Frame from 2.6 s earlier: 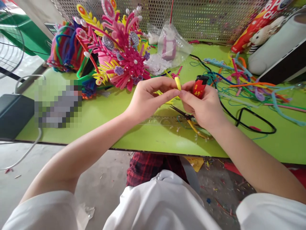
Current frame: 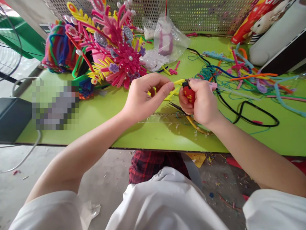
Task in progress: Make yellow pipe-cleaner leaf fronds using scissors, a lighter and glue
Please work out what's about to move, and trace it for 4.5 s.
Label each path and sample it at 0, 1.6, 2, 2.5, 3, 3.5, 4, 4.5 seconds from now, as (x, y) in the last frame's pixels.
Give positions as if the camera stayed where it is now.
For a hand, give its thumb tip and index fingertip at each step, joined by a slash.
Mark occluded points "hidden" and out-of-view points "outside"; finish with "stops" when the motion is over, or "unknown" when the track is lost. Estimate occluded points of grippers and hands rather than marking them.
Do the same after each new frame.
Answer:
red lighter: (188, 93) hidden (190, 92) (197, 88) (189, 93) (188, 92) (191, 90) (193, 90)
short yellow pipe-cleaner piece: (176, 83) (176, 84) (177, 85) (176, 84) (175, 84) (175, 84) (175, 83) (171, 88)
left hand: (175, 84)/(172, 92) (176, 87)/(172, 91) (176, 86)/(173, 91) (172, 85)/(172, 89) (175, 86)/(170, 88) (173, 84)/(170, 87) (171, 84)/(170, 87) (168, 90)/(173, 88)

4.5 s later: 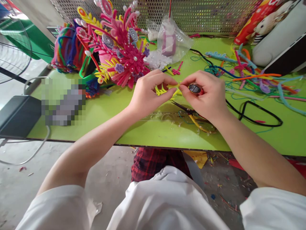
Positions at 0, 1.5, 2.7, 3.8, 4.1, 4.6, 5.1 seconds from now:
red lighter: (196, 89) (205, 74) (182, 93) (193, 90) (193, 89) (192, 90) (195, 88)
short yellow pipe-cleaner piece: (175, 87) (181, 92) hidden hidden hidden hidden hidden
left hand: (172, 89)/(177, 87) (177, 91)/(178, 89) (158, 86)/(160, 83) (168, 89)/(171, 91) (167, 89)/(170, 91) (168, 89)/(168, 92) (167, 86)/(170, 89)
right hand: (182, 87)/(182, 89) (178, 84)/(183, 87) (182, 92)/(179, 93) (190, 72)/(194, 99) (193, 68)/(195, 97) (190, 73)/(194, 99) (190, 70)/(193, 96)

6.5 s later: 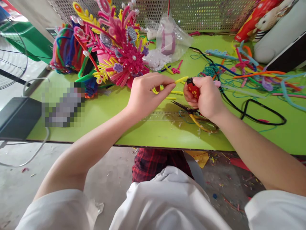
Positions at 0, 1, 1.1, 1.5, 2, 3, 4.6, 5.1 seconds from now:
short yellow pipe-cleaner piece: (180, 80) (179, 81) (180, 81) (180, 78) (181, 82) (174, 73) (179, 82) (178, 83)
left hand: (172, 85)/(175, 87) (173, 82)/(173, 85) (174, 82)/(173, 85) (176, 83)/(175, 88) (176, 85)/(176, 90) (177, 81)/(183, 83) (179, 83)/(171, 90) (177, 81)/(169, 91)
right hand: (188, 78)/(193, 98) (186, 75)/(193, 98) (187, 74)/(193, 97) (190, 72)/(193, 97) (189, 75)/(193, 98) (187, 71)/(185, 89) (187, 73)/(189, 96) (185, 78)/(189, 100)

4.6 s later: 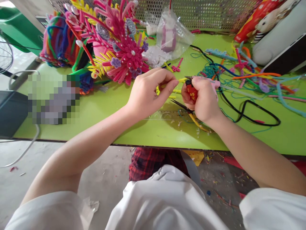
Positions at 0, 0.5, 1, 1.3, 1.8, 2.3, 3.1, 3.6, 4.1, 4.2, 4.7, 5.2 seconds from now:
red lighter: (191, 89) (191, 91) (189, 92) (205, 85) (200, 84) (197, 87) (204, 75) (205, 75) (194, 100) (195, 101) (194, 94) (194, 87)
short yellow pipe-cleaner piece: (181, 80) (180, 81) (180, 82) (181, 81) (177, 84) (179, 83) (182, 87) (181, 86) (178, 92) stops
left hand: (181, 81)/(172, 88) (179, 79)/(170, 89) (179, 80)/(170, 89) (180, 82)/(172, 87) (177, 84)/(176, 86) (175, 85)/(175, 85) (174, 100)/(186, 86) (178, 97)/(184, 85) (180, 98)/(176, 94) (181, 99)/(175, 94) (180, 94)/(177, 90) (180, 97)/(177, 90)
right hand: (189, 71)/(190, 95) (187, 77)/(189, 99) (186, 77)/(188, 101) (201, 63)/(191, 84) (177, 87)/(181, 86) (180, 85)/(184, 85) (181, 84)/(189, 91) (178, 84)/(183, 88) (183, 95)/(179, 95) (183, 95)/(179, 95) (183, 89)/(180, 92) (177, 91)/(186, 92)

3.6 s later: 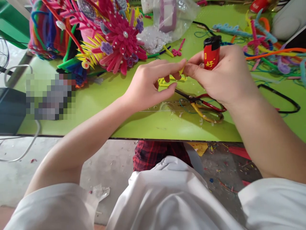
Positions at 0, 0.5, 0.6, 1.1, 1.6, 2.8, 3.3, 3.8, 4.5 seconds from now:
red lighter: (211, 53) (198, 86) (198, 87) (197, 79) (197, 71) (209, 59) (212, 54) (203, 64) (190, 85)
short yellow pipe-cleaner piece: (182, 70) (178, 78) (179, 79) (177, 77) (178, 77) (179, 69) (176, 71) (177, 70) (176, 74)
left hand: (178, 84)/(186, 69) (180, 85)/(176, 81) (181, 85)/(176, 81) (180, 79)/(177, 75) (181, 83)/(177, 76) (177, 65)/(172, 77) (175, 67)/(168, 74) (172, 73)/(174, 66) (176, 68)/(167, 81)
right hand: (178, 68)/(184, 73) (184, 81)/(180, 81) (184, 81)/(180, 81) (184, 74)/(181, 78) (178, 77)/(188, 77) (182, 72)/(188, 79) (187, 63)/(185, 72) (183, 69)/(190, 75) (186, 73)/(183, 77)

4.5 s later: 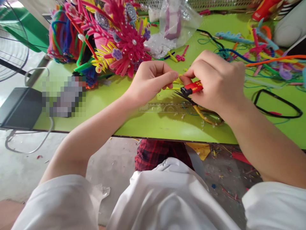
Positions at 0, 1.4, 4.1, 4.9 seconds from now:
red lighter: (192, 89) (204, 65) (197, 77) (196, 80)
short yellow pipe-cleaner piece: hidden (178, 63) (184, 68) (182, 69)
left hand: (180, 73)/(171, 85) (180, 74)/(180, 77) (179, 69)/(177, 83) (180, 63)/(172, 84)
right hand: (189, 78)/(185, 82) (188, 75)/(192, 79) (192, 61)/(196, 88) (190, 67)/(194, 92)

